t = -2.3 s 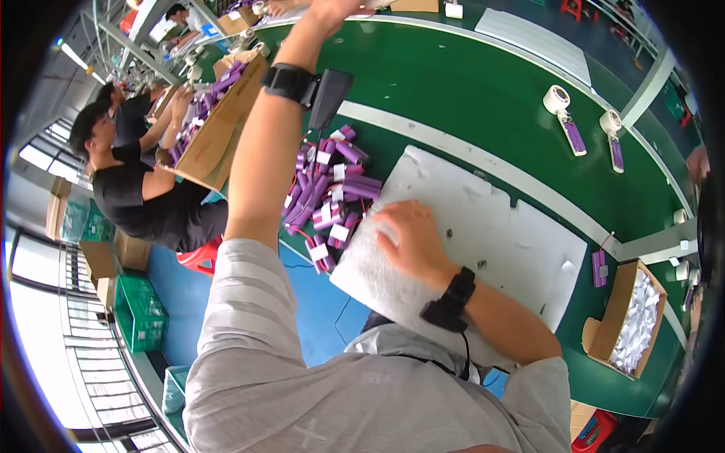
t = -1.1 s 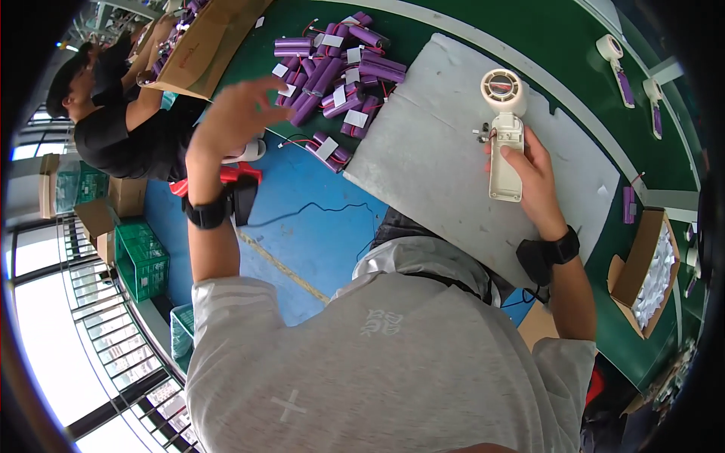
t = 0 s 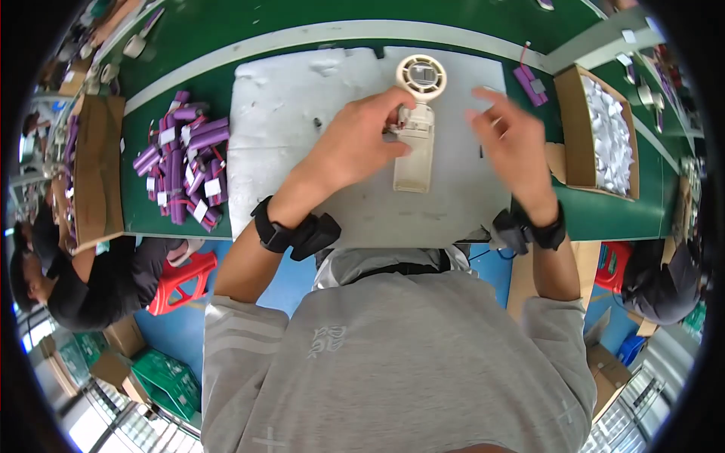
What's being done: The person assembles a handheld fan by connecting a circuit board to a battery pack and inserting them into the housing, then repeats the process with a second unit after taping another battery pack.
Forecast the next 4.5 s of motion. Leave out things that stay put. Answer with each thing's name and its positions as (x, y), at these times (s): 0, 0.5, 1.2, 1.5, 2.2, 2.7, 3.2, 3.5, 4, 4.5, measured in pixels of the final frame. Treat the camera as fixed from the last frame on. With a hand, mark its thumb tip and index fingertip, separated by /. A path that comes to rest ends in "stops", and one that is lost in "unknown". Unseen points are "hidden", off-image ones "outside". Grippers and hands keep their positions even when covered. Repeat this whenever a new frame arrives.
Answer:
cream handheld fan housing: (417, 122) (431, 114) (433, 112) (435, 98) (442, 80) (429, 95) (429, 111) stops
purple battery pack: (530, 85) (540, 88) (459, 149) (466, 145) hidden hidden hidden hidden (450, 154) (451, 155)
left hand: (410, 145)/(415, 102) (415, 126)/(419, 113) (419, 136)/(419, 115) (407, 135)/(423, 124) (431, 146)/(436, 131) (426, 143)/(418, 130) (422, 140)/(415, 138) (400, 134)/(412, 112) (399, 138)/(407, 110) (401, 131)/(415, 105)
right hand: (464, 123)/(467, 100) (531, 80)/(538, 61) (429, 142)/(431, 134) (442, 140)/(439, 132) (437, 140)/(435, 127) (420, 150)/(426, 134) (436, 140)/(433, 130) stops

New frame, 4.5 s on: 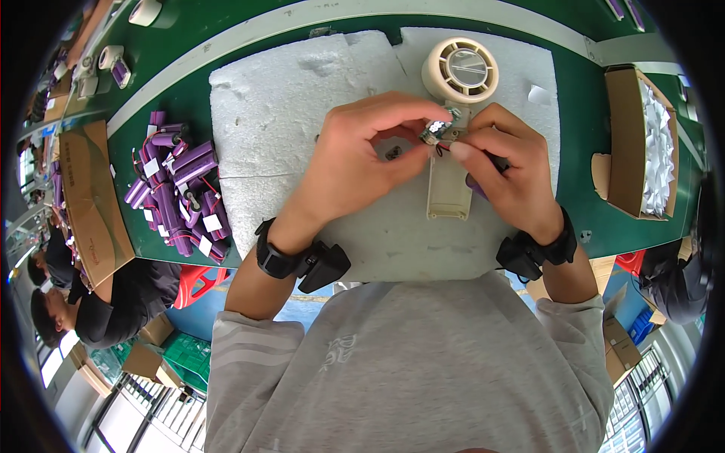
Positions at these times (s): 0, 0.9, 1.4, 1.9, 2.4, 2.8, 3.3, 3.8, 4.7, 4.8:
cream handheld fan housing: (455, 119) (461, 117) (464, 124) (468, 119) (465, 115) (464, 109) (470, 104) (471, 97) (478, 102) (478, 102)
purple battery pack: (485, 176) (479, 172) (485, 183) (484, 181) (510, 189) (515, 183) (509, 211) (471, 197) (464, 183) (463, 182)
small green circuit board: (439, 128) (461, 129) (458, 139) (458, 134) (466, 133) (459, 131) (462, 132) (469, 140) (452, 144) (451, 143)
left hand: (424, 148)/(442, 117) (428, 146)/(444, 126) (434, 156)/(456, 122) (439, 150)/(459, 118) (435, 140)/(466, 128) (442, 151)/(465, 128) (449, 148)/(470, 123) (450, 145)/(470, 124) (453, 158)/(476, 134) (454, 158)/(475, 135)
right hand: (461, 153)/(460, 147) (453, 145)/(460, 114) (469, 150)/(472, 130) (469, 144)/(469, 126) (485, 156)/(488, 138) (501, 188)/(494, 148) (513, 269)/(488, 156) (475, 230)/(470, 155) (475, 212)/(473, 176) (474, 210)/(474, 173)

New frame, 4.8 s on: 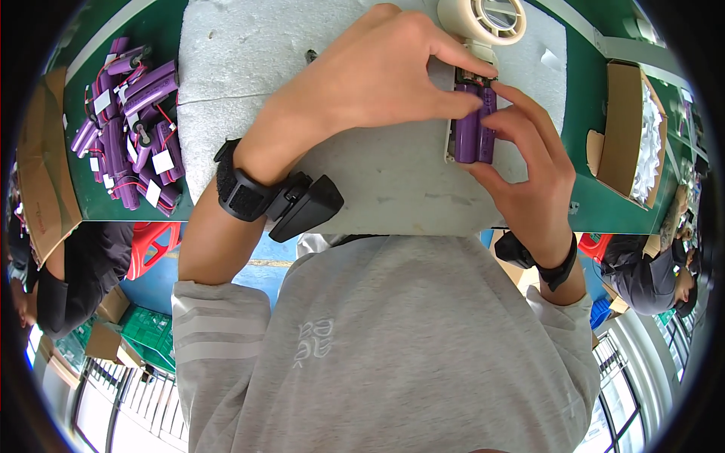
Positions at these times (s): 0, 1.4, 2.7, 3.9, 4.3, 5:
purple battery pack: hidden hidden (445, 4) (431, 18) (433, 44) (436, 49)
left hand: (475, 93)/(498, 74) outside outside/(449, 3) (457, 15)/(440, 10) (471, 35)/(468, 14) (473, 47)/(472, 27)
right hand: (475, 161)/(485, 118) (504, 14)/outside (474, 38)/outside (450, 31)/(445, 18) (449, 52)/(448, 43) (449, 66)/(448, 57)

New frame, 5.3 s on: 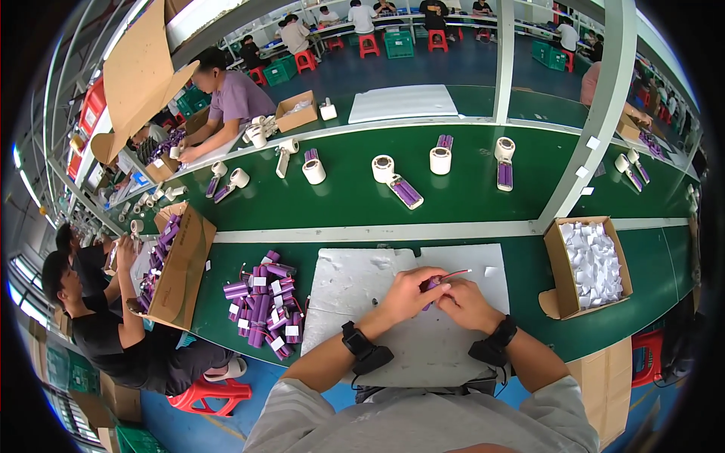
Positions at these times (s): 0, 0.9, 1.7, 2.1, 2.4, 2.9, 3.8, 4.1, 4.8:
purple battery pack: (431, 291) (427, 290) (429, 291) (429, 292) (428, 294) (427, 291) (423, 285) (445, 272) (447, 286)
cream handheld fan housing: (285, 156) (285, 156) (285, 156) (285, 156) (285, 156) (285, 156) (285, 156) (309, 152) (349, 147)
left hand: (444, 285)/(444, 273) (438, 281)/(438, 271) (442, 291)/(439, 273) (440, 293)/(440, 274) (442, 294)/(440, 273) (441, 293)/(440, 272) (432, 274)/(426, 265) (459, 276)/(452, 260) (350, 163)/(338, 165)
right hand: (439, 299)/(438, 298) (435, 296)/(437, 296) (440, 300)/(437, 297) (439, 302)/(437, 299) (438, 302)/(437, 299) (437, 303)/(436, 299) (445, 285)/(448, 259) (440, 291)/(443, 258) (440, 293)/(442, 265)

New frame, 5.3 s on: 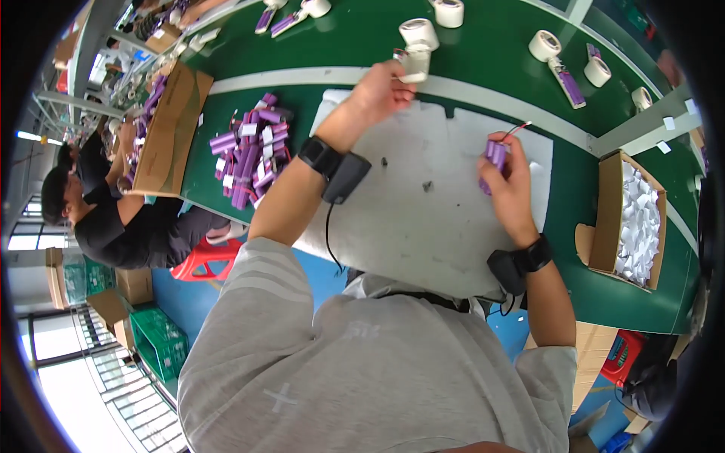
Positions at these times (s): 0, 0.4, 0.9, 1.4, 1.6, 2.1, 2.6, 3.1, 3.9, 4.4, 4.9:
purple battery pack: (493, 165) (525, 159) (501, 180) (490, 181) (483, 185) (479, 187) (494, 203) (510, 186) (500, 192) (502, 190) (503, 186)
cream handheld fan housing: (417, 50) (387, 181) (359, 120) (414, 139) (419, 143) (420, 143) (421, 149) (415, 150) (428, 154) (412, 147) (412, 143)
small green circuit board: hidden (473, 136) (447, 155) (454, 167) (452, 166) (449, 165) (451, 160) (446, 155) (453, 154) (469, 158) (477, 166)
left hand: (406, 70)/(416, 75) (475, 193)/(470, 183) (454, 168)/(458, 157) (452, 181)/(465, 167) (445, 179)/(462, 163) (446, 174)/(457, 168) (447, 178)/(455, 173) (458, 173)/(460, 169) (447, 178)/(467, 153) (452, 172)/(473, 150) (458, 175)/(469, 161)
right hand: (478, 163)/(484, 140) (503, 151)/(513, 141) (477, 181)/(490, 165) (468, 176)/(475, 162) (465, 177)/(471, 165) (463, 180)/(467, 168) (481, 177)/(481, 183) (478, 179)/(478, 177) (472, 187)/(471, 180) (476, 172)/(482, 153) (474, 174)/(482, 153)

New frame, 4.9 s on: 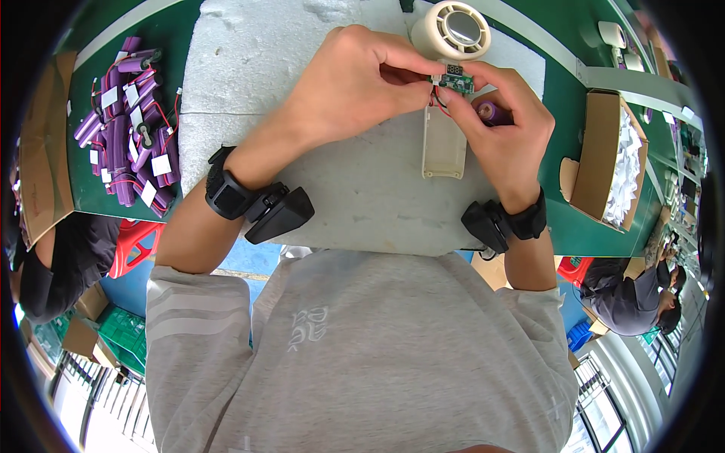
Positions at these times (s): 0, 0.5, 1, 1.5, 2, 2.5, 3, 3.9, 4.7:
purple battery pack: (493, 113) (503, 114) (503, 117) (497, 118) (488, 152) (475, 141) (470, 138) (419, 123) (422, 113)
cream handheld fan housing: (449, 91) (453, 91) (452, 91) (451, 91) (449, 89) (428, 59) (421, 65) (425, 53) (425, 52)
small green circuit board: (454, 82) (460, 89) (452, 93) (450, 95) (450, 100) (426, 65) (420, 74) (430, 75) (421, 71)
left hand: (426, 94)/(441, 73) (431, 103)/(446, 84) (428, 102)/(448, 83) (423, 95)/(445, 81) (416, 94)/(459, 87) (410, 79)/(440, 59) (404, 90)/(429, 64) (409, 72)/(435, 62) (408, 104)/(435, 66)
right hand: (446, 91)/(462, 64) (462, 100)/(468, 77) (464, 103)/(471, 85) (462, 101)/(464, 83) (454, 136)/(462, 107) (489, 204)/(438, 91) (477, 197)/(447, 84) (420, 161)/(427, 106) (419, 150)/(443, 117)

